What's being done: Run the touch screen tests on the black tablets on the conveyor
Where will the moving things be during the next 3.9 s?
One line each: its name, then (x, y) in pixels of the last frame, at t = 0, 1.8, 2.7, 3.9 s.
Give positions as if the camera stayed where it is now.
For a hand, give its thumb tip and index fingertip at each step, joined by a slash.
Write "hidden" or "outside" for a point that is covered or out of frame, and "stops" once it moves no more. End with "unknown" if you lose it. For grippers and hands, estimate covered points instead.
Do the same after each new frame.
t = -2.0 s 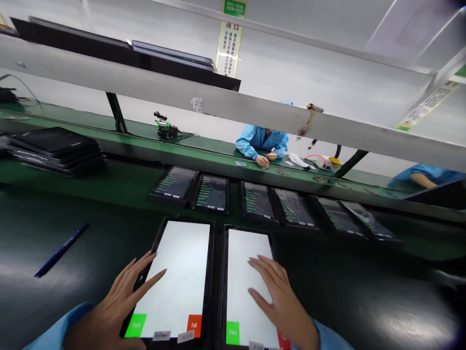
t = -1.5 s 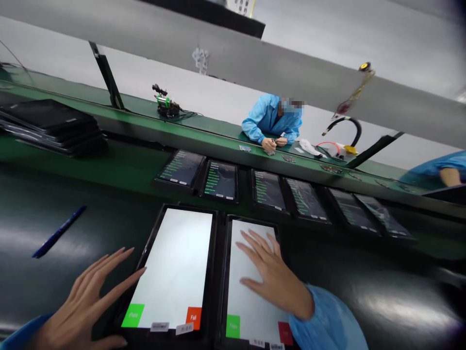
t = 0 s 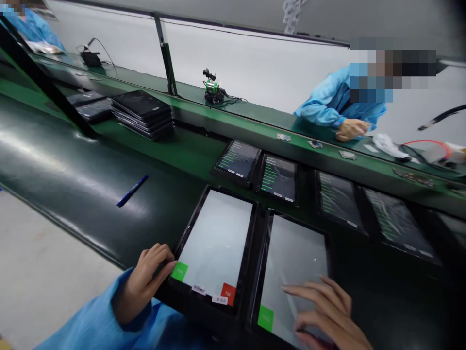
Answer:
clear protective screen film: (214, 245) (202, 198) (199, 208) (199, 193)
left hand: (174, 258)/(170, 270) (167, 180)/(178, 186) (167, 186)/(167, 188) (167, 160)/(175, 164)

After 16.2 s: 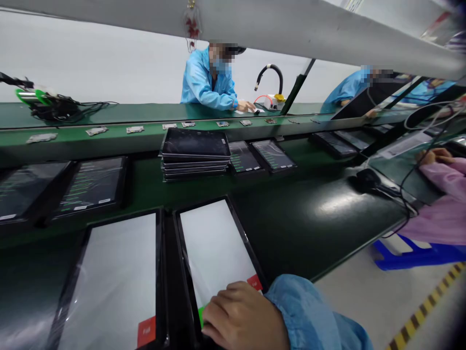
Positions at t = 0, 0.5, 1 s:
clear protective screen film: (216, 253) (227, 198) (211, 189)
right hand: (197, 334)/(208, 321) (227, 172)/(222, 172) (201, 166)/(186, 167)

